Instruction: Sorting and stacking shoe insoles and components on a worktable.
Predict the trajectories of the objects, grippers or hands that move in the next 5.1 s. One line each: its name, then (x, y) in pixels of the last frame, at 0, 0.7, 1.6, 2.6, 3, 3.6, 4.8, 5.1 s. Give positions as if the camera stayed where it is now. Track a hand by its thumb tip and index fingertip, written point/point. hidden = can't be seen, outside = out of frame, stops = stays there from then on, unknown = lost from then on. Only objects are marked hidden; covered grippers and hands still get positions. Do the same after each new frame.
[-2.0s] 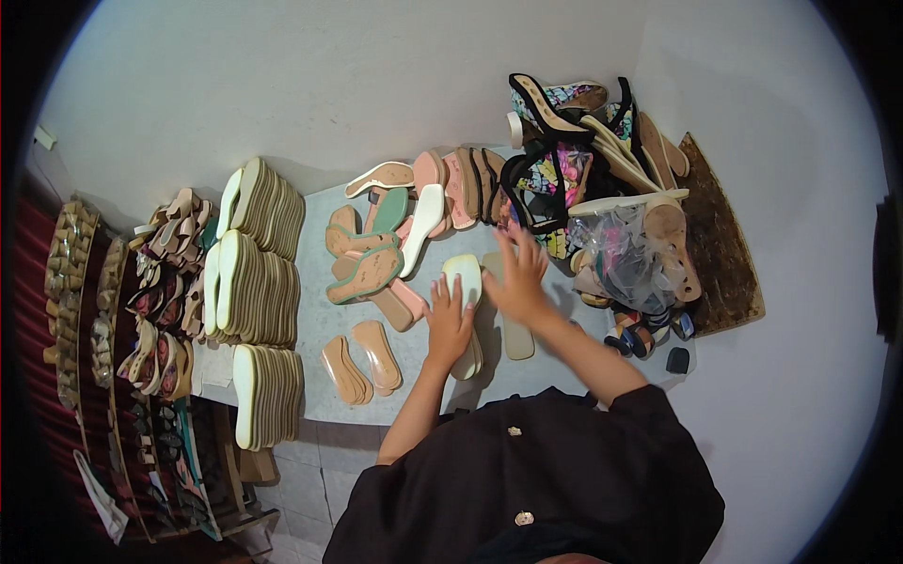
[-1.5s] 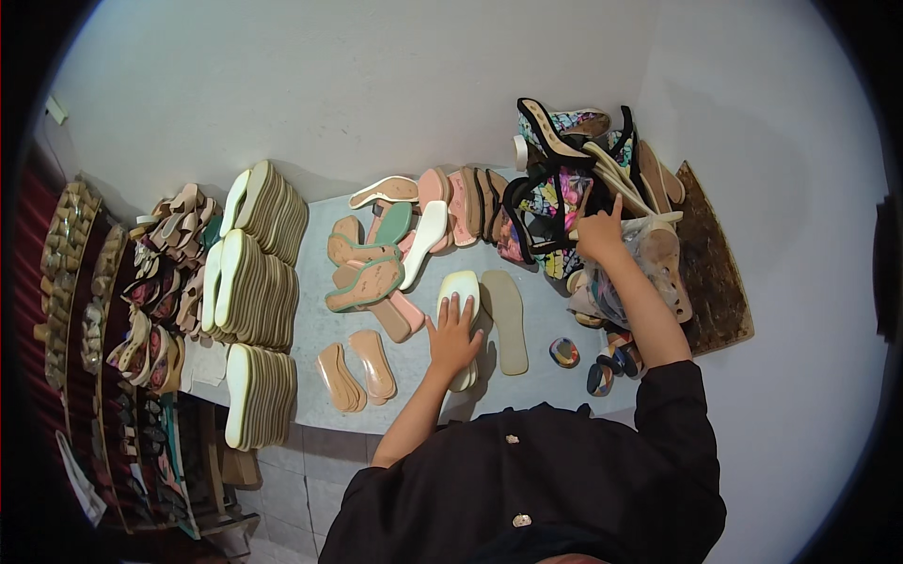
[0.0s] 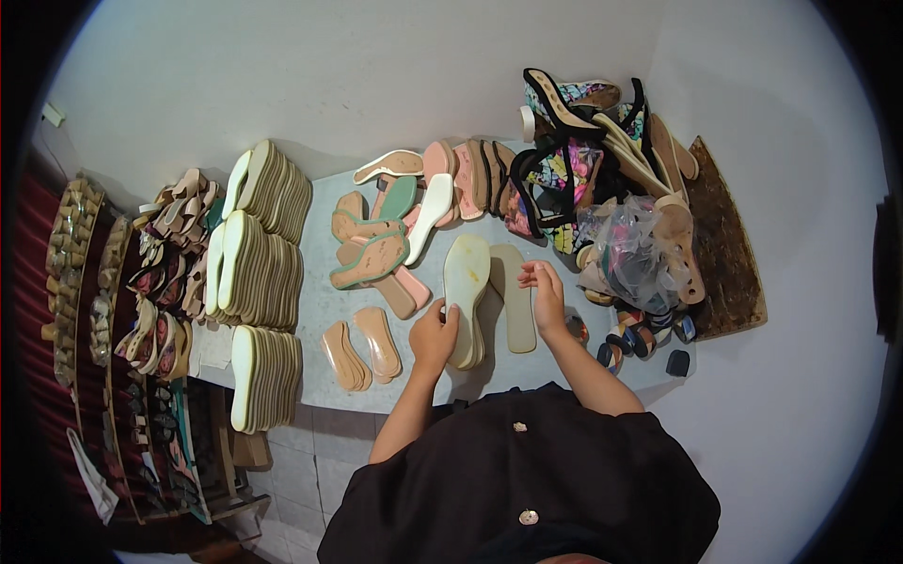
small bunch of cream soles: (631, 157) (631, 157) (631, 157) (626, 148) (635, 145) (585, 141) (460, 287) (460, 285)
left hand: (456, 308)/(444, 302) (474, 313)/(437, 289) (449, 312)/(446, 304) (497, 302)/(481, 267) (497, 302)/(483, 267) (494, 282)/(484, 255) (402, 318)/(420, 312) (403, 332)/(413, 327)
right hand: (539, 265)/(521, 269) (526, 285)/(514, 287) (482, 309)/(478, 297) (633, 167)/(639, 158) (641, 153)/(649, 146) (613, 171)/(618, 155) (467, 340)/(480, 320) (459, 338)/(475, 319)

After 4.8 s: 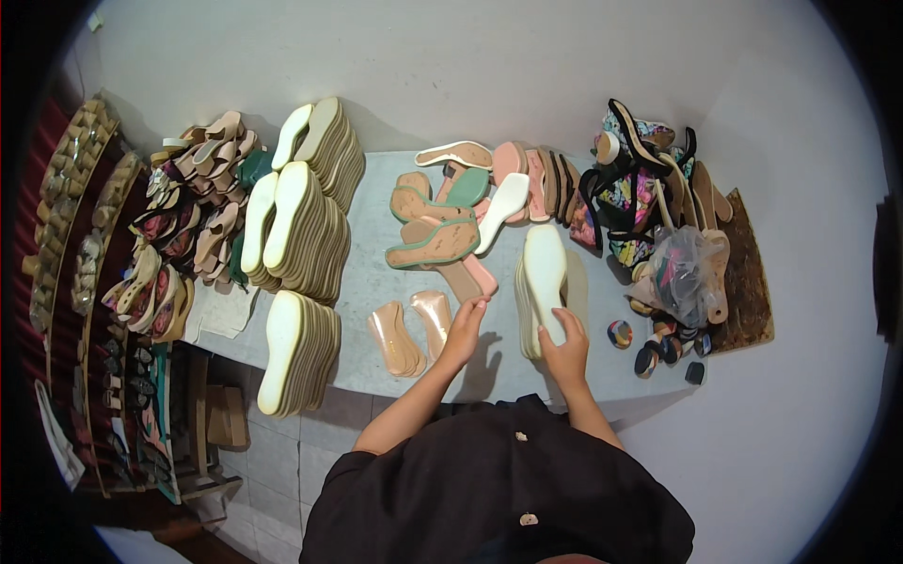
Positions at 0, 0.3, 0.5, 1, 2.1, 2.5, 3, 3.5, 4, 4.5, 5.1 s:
stack of cream soles: (528, 310) (528, 310) (528, 310) (528, 310) (538, 311) (486, 273) (230, 336) (266, 352) (290, 350) (297, 348) (280, 354)
small bunch of cream soles: (546, 279) (549, 278) (549, 278) (545, 282) (532, 302) (493, 314) (244, 360) (262, 347) (287, 345) (295, 343) (282, 342)
left hand: (479, 304)/(491, 301) (470, 318)/(475, 315) (473, 328)/(477, 322) (481, 327)/(485, 320) (536, 319)/(540, 322) (497, 350)/(472, 305) (249, 403)/(236, 357) (259, 359)/(273, 359) (285, 357)/(299, 358) (292, 354)/(304, 352) (298, 371)/(267, 340)
right hand: (544, 331)/(557, 313) (537, 328)/(554, 311) (536, 326)/(552, 309) (537, 324)/(558, 307) (522, 342)/(538, 324) (482, 376)/(495, 316) (276, 409)/(273, 342) (284, 360)/(288, 323) unknown

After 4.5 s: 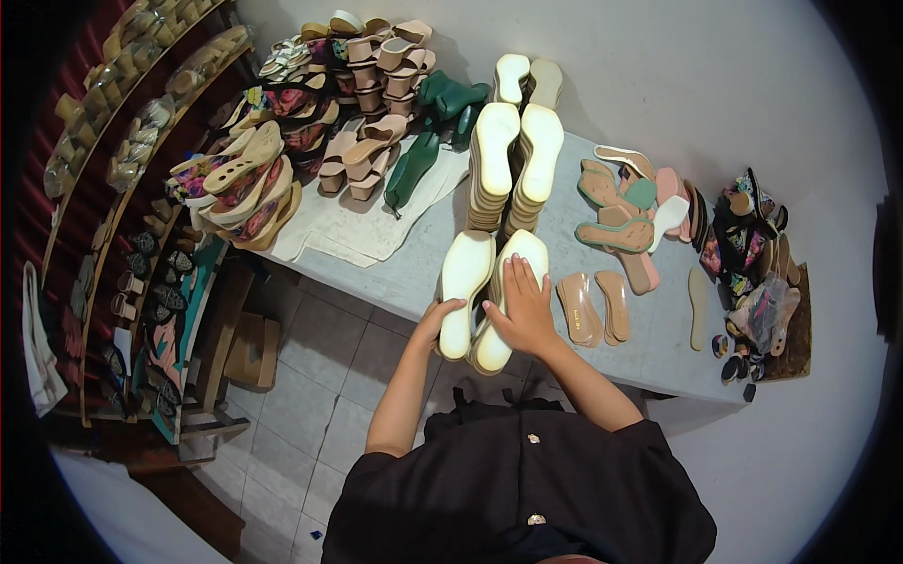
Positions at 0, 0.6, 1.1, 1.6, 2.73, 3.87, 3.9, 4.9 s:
small bunch of cream soles: (463, 289) (461, 285) (458, 171) (493, 138) stops
left hand: (462, 301)/(463, 301) (471, 321)/(435, 278) (465, 220)/(425, 170) (506, 164)/(471, 126) (490, 211)/(446, 170) (435, 304)/(415, 288) (428, 301)/(412, 285) (667, 348)/(670, 339)

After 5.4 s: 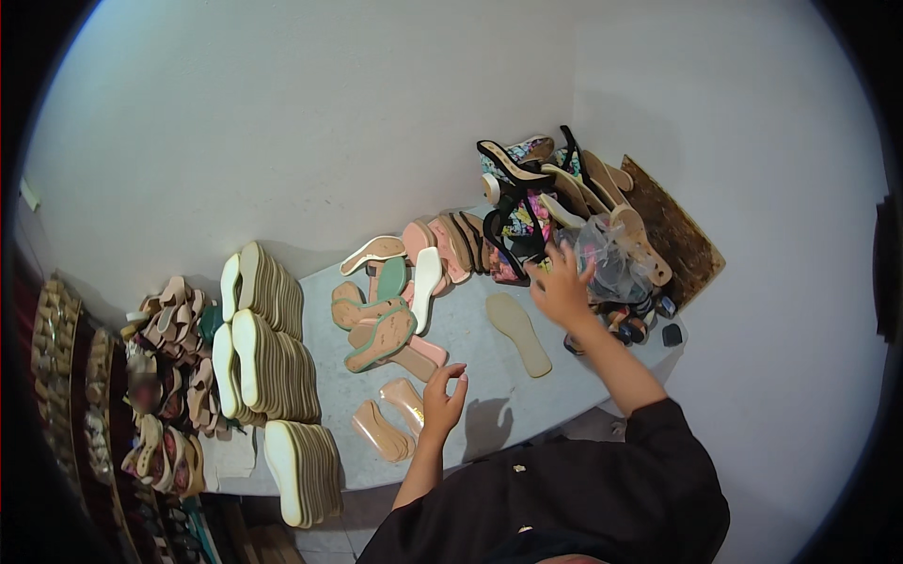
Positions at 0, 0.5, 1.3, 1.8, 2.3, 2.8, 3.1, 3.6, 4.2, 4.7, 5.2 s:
cream sole with yellowed toe: (563, 213) (540, 195) (479, 352) (477, 354) (477, 350) (477, 350) (477, 350) (477, 350) hidden hidden hidden
cream sole with tan underside: (570, 188) (570, 188) (570, 188) (570, 188) (570, 188) (571, 179) (571, 190) (580, 150) (454, 325) (473, 350) (483, 357)
cream sole with tan underside: hidden hidden (566, 194) (566, 194) (566, 194) (567, 183) (568, 194) (569, 135) (485, 336) (532, 306) (541, 321)
left hand: (464, 378)/(463, 369) (482, 362)/(470, 346) (492, 370)/(486, 377) (498, 384)/(469, 359) (503, 385)/(480, 364) (507, 362)/(488, 344) (508, 364)/(490, 347) (500, 355)/(483, 336) (485, 366)/(483, 339) (449, 343)/(474, 346) (470, 353)/(459, 352)
right hand: (538, 289)/(534, 271) (554, 208)/(552, 185) (534, 346)/(529, 330) (528, 378)/(530, 346) (530, 381)/(531, 352) (575, 176)/(574, 163) (576, 195)/(580, 182) (581, 144)/(594, 137) (501, 342)/(504, 319) (537, 317)/(533, 309) (544, 327)/(541, 317)

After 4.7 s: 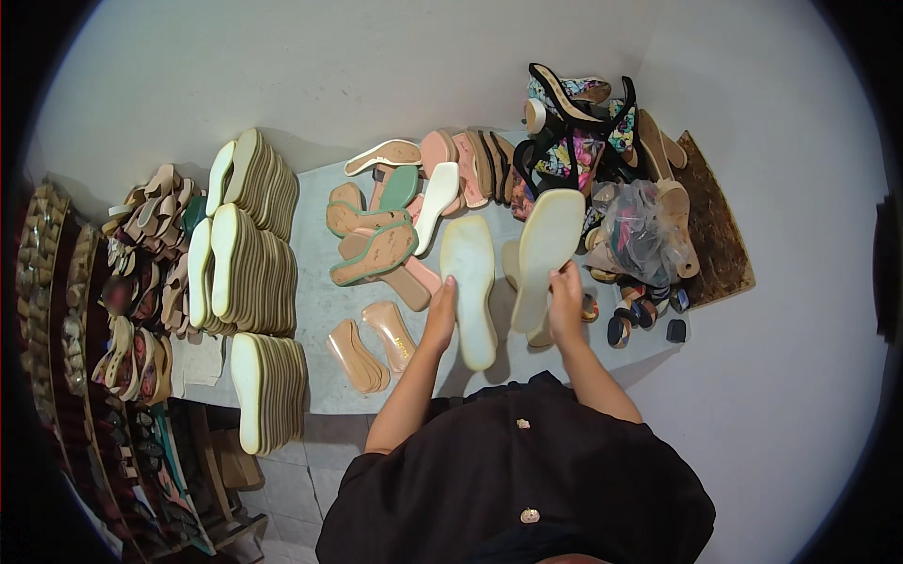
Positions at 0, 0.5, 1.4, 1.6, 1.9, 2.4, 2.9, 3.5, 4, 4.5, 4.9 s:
cream sole with yellowed toe: hidden hidden (487, 304) (469, 295) (492, 330) (492, 328) (489, 323) (463, 295) hidden hidden hidden
cream sole with tan underside: (470, 286) (478, 293) (483, 304) (466, 302) (491, 337) (490, 335) (487, 333) (457, 300) hidden hidden hidden
cream sole with tan underside: (545, 254) (549, 271) (477, 303) (463, 308) (489, 341) (490, 339) (487, 339) (454, 302) (477, 286) (470, 278) (488, 290)
left hand: (448, 276)/(474, 284) (467, 288)/(453, 284) (458, 298)/(471, 299) (432, 298)/(417, 286) (429, 300)/(444, 288) (447, 315)/(446, 306) (445, 312)/(441, 314) (438, 248)/(430, 243) (464, 306)/(454, 290) (484, 317)/(468, 300) (492, 309)/(467, 275)
right hand: (552, 271)/(549, 260) (556, 283)/(555, 270) (475, 319)/(498, 302) (486, 333)/(495, 305) (491, 346)/(493, 316) (473, 345)/(475, 315) (572, 309)/(554, 298) (481, 342)/(490, 311) (486, 317)/(504, 296) (488, 327)/(499, 309) (554, 294)/(567, 271)

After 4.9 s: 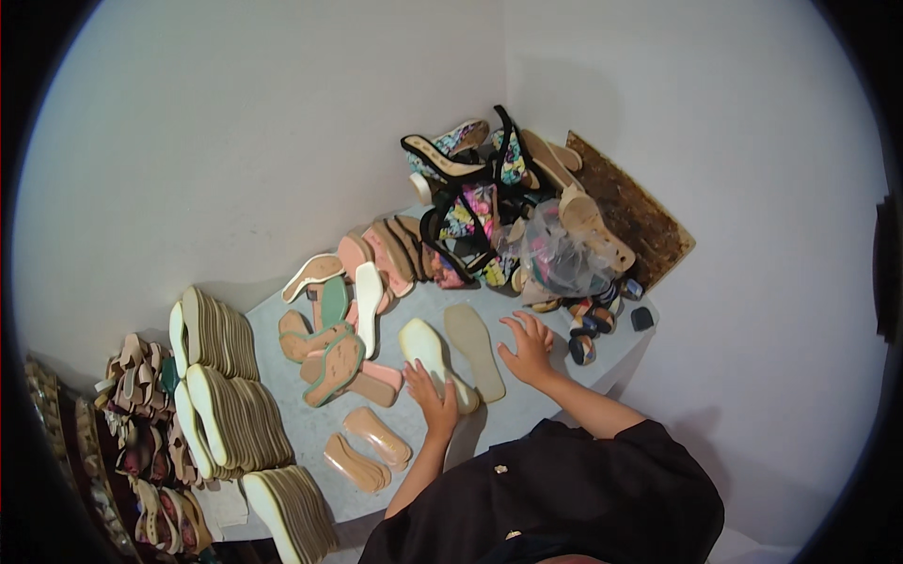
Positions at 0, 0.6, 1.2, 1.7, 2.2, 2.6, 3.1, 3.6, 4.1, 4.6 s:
cream sole with tan underside: (556, 152) (553, 151) (543, 158) (553, 144) (441, 278) (436, 365) (425, 368) (426, 364) (429, 366) (424, 344)
tan-backed sole with black marks: (543, 159) (545, 155) (536, 162) (543, 150) (465, 252) (484, 257) (488, 319) (497, 320) (471, 339) (439, 364)
left hand: (452, 382)/(418, 361) (541, 281)/(533, 261) (572, 248)/(556, 221) (568, 257)/(553, 234) (489, 282)/(495, 260) (450, 377)/(426, 375) (436, 378)/(410, 374) (451, 380)/(408, 380) (444, 375)/(404, 382) (443, 384)/(420, 375)
right hand: (501, 348)/(504, 322) (560, 172)/(554, 153) (556, 179)/(549, 167) (570, 169)/(560, 153) (532, 295)/(521, 267) (530, 299)/(522, 272) (522, 354)/(513, 326) (529, 357)/(521, 330) (506, 372)/(498, 342) (473, 396)/(459, 365)

